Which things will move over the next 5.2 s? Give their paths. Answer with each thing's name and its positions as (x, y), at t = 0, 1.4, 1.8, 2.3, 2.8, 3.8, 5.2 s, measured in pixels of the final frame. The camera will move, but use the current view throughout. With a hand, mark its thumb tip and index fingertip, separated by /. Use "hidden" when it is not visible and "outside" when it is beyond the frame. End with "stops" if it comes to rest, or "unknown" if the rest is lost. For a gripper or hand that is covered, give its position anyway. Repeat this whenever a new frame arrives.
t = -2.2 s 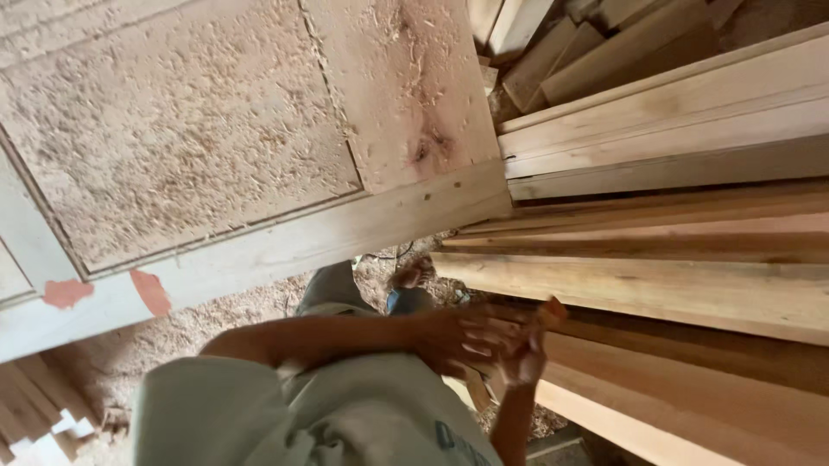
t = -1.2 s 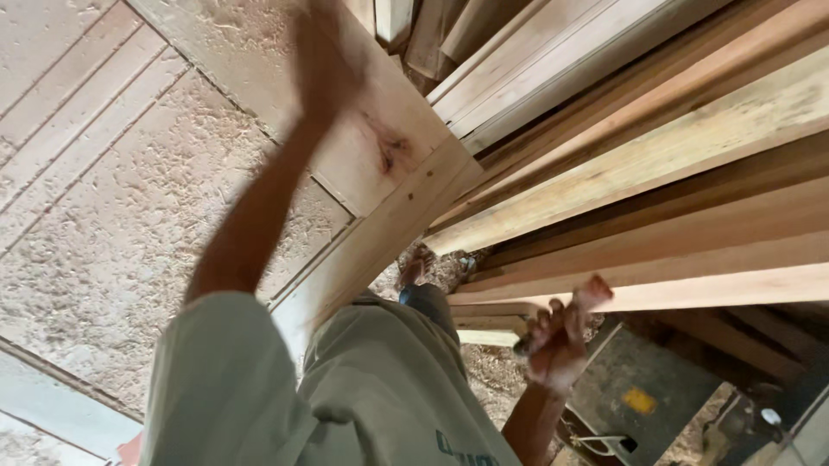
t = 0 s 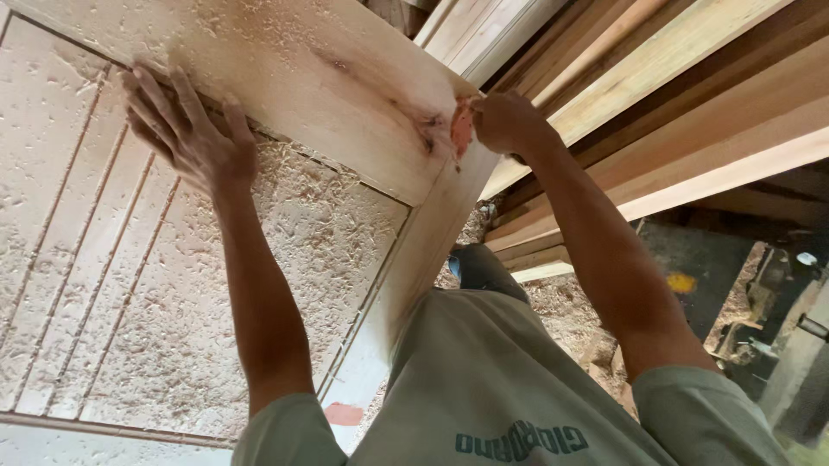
putty knife with orange filler: (482, 127) (448, 187) (471, 149) (476, 161) (482, 132) (448, 153) (443, 126)
right hand: (482, 117)/(474, 114) (442, 186)/(447, 181) (469, 164)/(474, 157) (473, 176)/(479, 173) (480, 131)/(490, 146) (457, 171)/(443, 156) (445, 159)/(446, 129)

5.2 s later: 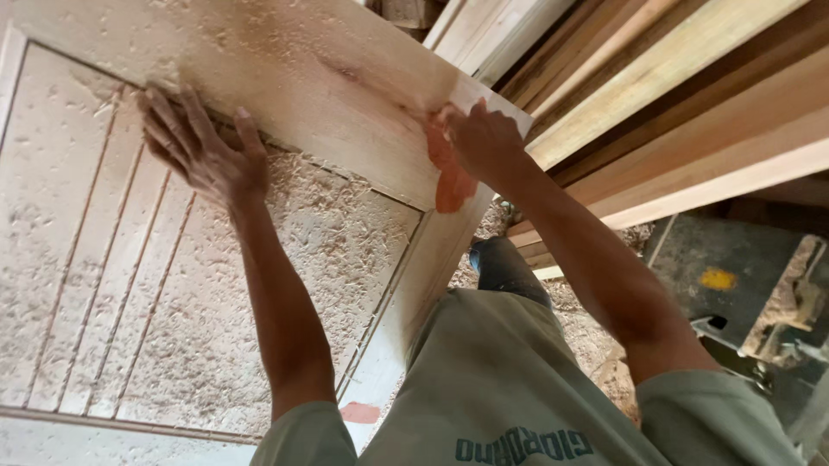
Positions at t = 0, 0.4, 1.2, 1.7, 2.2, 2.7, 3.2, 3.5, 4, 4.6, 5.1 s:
putty knife with orange filler: (456, 127) (441, 129) (453, 125) (445, 125) (457, 117) (528, 137) (515, 120) (522, 126) (491, 94) (523, 144) (547, 59)
left hand: (232, 104)/(176, 81) (235, 102)/(177, 77) (234, 103)/(174, 77) (231, 101)/(171, 75) (230, 103)/(166, 78) (226, 107)/(164, 82) (225, 108)/(162, 82) (228, 106)/(166, 82) (229, 104)/(166, 81) (336, 119)/(292, 81) outside
right hand: (459, 161)/(459, 130) (444, 151)/(434, 133) (454, 143)/(448, 129) (427, 137)/(416, 121) (423, 122)/(407, 100) (518, 149)/(512, 133) (511, 125)/(498, 119) (519, 127)/(511, 119) (490, 111)/(476, 102) (519, 144)/(515, 120) (549, 65)/(537, 41)

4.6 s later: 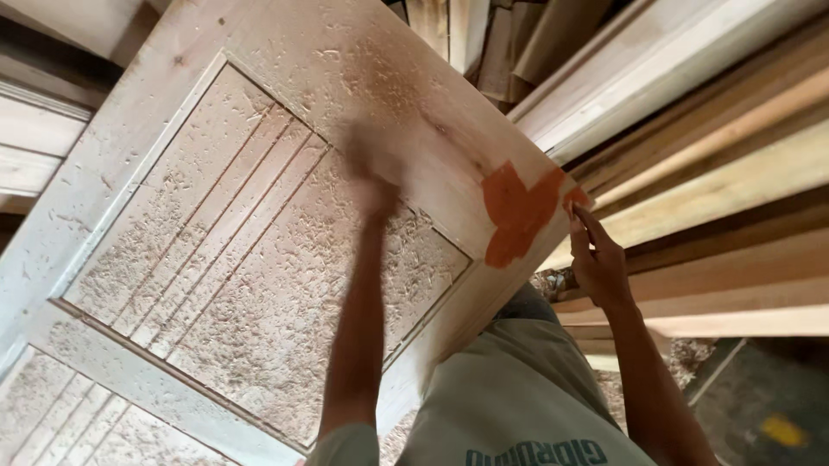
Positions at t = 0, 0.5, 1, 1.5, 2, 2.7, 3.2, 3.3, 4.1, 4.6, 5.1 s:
putty knife with orange filler: (580, 223) (618, 154) (602, 115) (461, 119) (463, 113) (495, 125) (566, 113) (573, 101) (575, 85) (526, 51) (262, 39)
left hand: (419, 162)/(393, 126) (193, 31)/(136, 28) (233, 32)/(184, 23) (294, 130)/(251, 122) (301, 165)/(258, 157) (302, 166)/(259, 156) outside outside outside (207, 135)/(169, 143) (234, 220)/(202, 225)
right hand: (576, 221)/(577, 199) (620, 160)/(613, 137) (607, 123)/(584, 109) (464, 128)/(449, 121) (459, 109)/(444, 109) (477, 136)/(468, 122) (561, 116)/(553, 96) (570, 103)/(563, 79) (585, 86)/(574, 74) (529, 39)/(512, 53) (271, 52)/(248, 16)

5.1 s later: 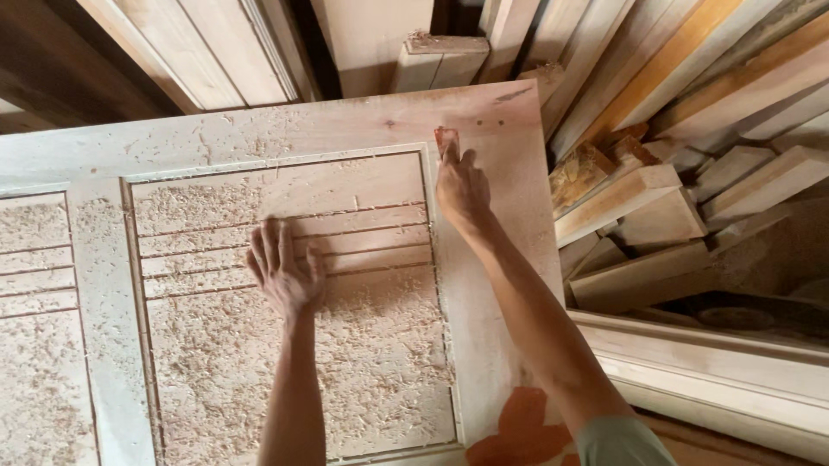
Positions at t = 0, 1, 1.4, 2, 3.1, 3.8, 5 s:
putty knife with orange filler: (448, 153) (467, 131) (553, 129) (564, 134) (558, 135) (549, 123) (539, 245)
right hand: (446, 164)/(454, 134) (485, 120)/(480, 130) (546, 138)/(532, 133) (554, 119)/(544, 133) (572, 146)/(569, 148) (542, 127)/(539, 132) (535, 239)/(530, 225)

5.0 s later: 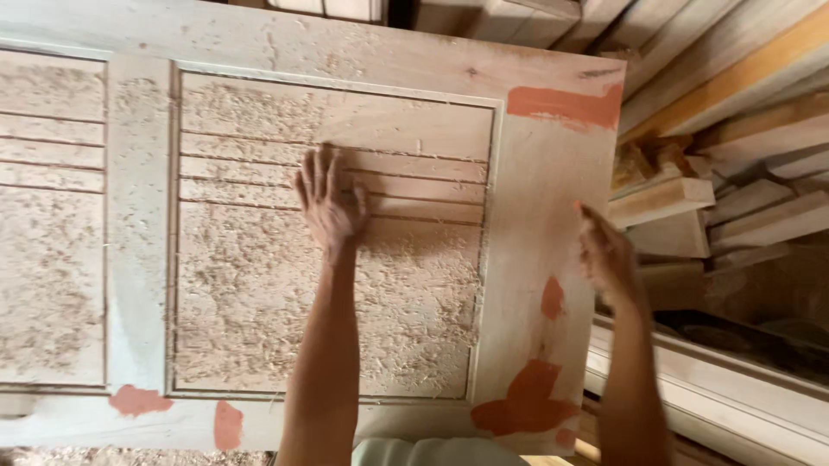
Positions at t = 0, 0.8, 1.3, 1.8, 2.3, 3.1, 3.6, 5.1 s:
putty knife with orange filler: (586, 230) (392, 306) (415, 355) (439, 348) (446, 324) (380, 57) (376, 82) (376, 44)
left hand: (354, 176)/(334, 152) (228, 129)/(240, 125) (452, 161)/(466, 139) (225, 9)/(153, 1) (357, 56)/(328, 16) (233, 112)/(200, 86) stops
right hand: (585, 223)/(579, 209) (391, 308)/(394, 282) (418, 356)/(421, 337) (440, 351)/(441, 331) (456, 319)/(442, 314) (380, 58)/(368, 40) (375, 76)/(366, 73) (368, 46)/(364, 51)

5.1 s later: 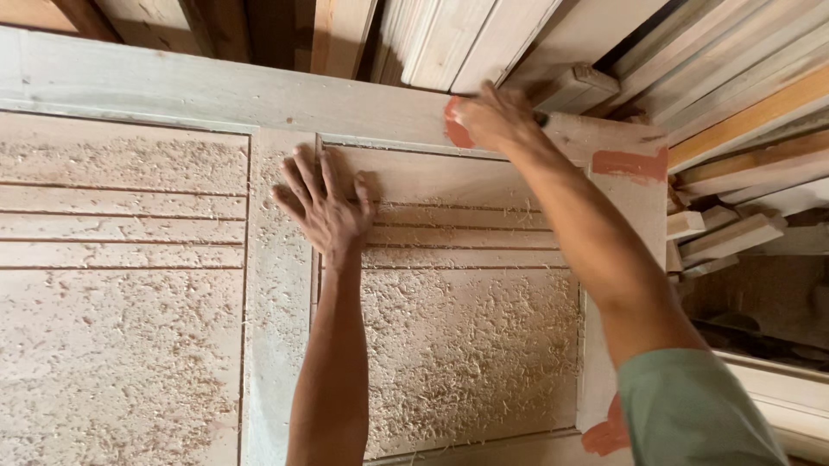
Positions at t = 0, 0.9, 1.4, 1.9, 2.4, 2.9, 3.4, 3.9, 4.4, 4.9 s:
putty knife with orange filler: (477, 114) (486, 117) (489, 129) (453, 266) (504, 319) (457, 311) (378, 199) (298, 138) (313, 143) (290, 135)
left hand: (359, 175)/(317, 149) (357, 176)/(315, 151) (355, 174)/(310, 146) (353, 169)/(301, 141) (240, 155)/(173, 129) (225, 112)/(169, 82) (360, 223)/(364, 211) (130, 176)/(84, 131) (134, 175)/(95, 136) (126, 168)/(95, 133)
right hand: (473, 116)/(461, 118) (478, 117)/(479, 125) (487, 126)/(483, 132) (465, 251)/(449, 276) (525, 313)/(495, 311) (481, 298)/(449, 304) (401, 181)/(376, 193) (300, 145)/(303, 124) (316, 157)/(314, 149) (309, 151)/(299, 150)

